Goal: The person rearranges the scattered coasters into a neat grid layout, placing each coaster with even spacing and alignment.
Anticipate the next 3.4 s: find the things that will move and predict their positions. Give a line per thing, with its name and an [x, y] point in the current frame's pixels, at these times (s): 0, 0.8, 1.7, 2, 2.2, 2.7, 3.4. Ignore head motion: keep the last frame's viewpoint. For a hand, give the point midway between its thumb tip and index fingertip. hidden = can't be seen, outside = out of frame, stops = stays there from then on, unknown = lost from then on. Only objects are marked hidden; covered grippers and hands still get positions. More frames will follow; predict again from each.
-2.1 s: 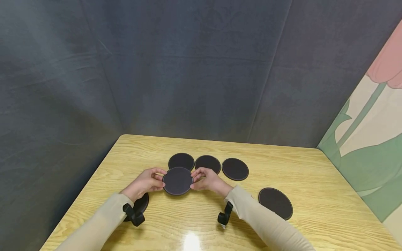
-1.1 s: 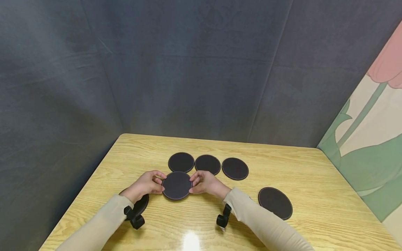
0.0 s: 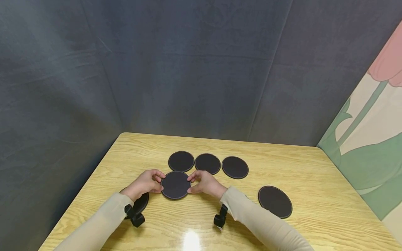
right hand: [193, 187] [193, 187] [192, 187] [192, 188] [192, 188] [191, 188] [196, 180]

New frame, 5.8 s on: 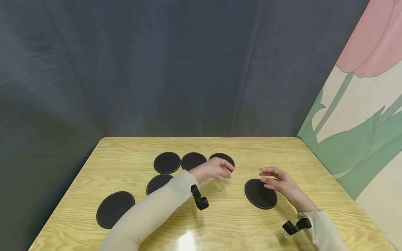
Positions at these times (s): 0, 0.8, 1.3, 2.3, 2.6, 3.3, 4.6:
round black coaster: [261, 194] [261, 194] [261, 194] [258, 193] [257, 193] [254, 189] [224, 173]
left hand: [237, 174] [243, 184] [248, 187] [251, 187] [249, 187] [246, 183] [215, 168]
right hand: [266, 175] [277, 182] [277, 187] [272, 186] [270, 186] [267, 185] [240, 169]

